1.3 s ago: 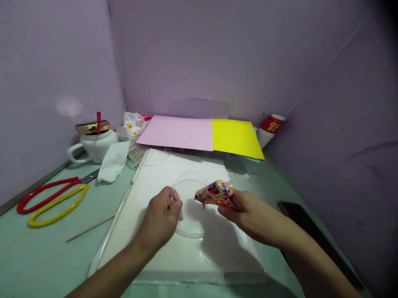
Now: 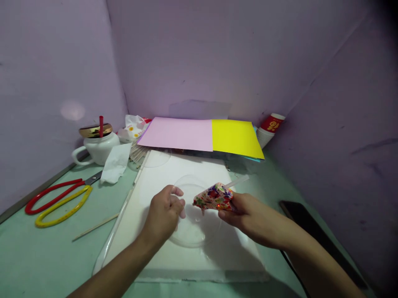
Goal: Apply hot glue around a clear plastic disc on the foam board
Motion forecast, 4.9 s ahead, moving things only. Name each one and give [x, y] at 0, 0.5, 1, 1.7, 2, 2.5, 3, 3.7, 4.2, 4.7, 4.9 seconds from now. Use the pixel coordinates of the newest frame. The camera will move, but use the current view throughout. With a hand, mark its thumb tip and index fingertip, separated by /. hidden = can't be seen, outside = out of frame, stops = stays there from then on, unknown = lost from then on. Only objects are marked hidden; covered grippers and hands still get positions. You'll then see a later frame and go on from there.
right hand: [222, 212]/[216, 215] [222, 212]/[219, 217] [221, 212]/[211, 210] [222, 212]/[224, 222] [224, 213]/[225, 221] [222, 213]/[223, 218] [224, 214]/[230, 220] [222, 213]/[224, 219] [219, 213]/[214, 215] stops

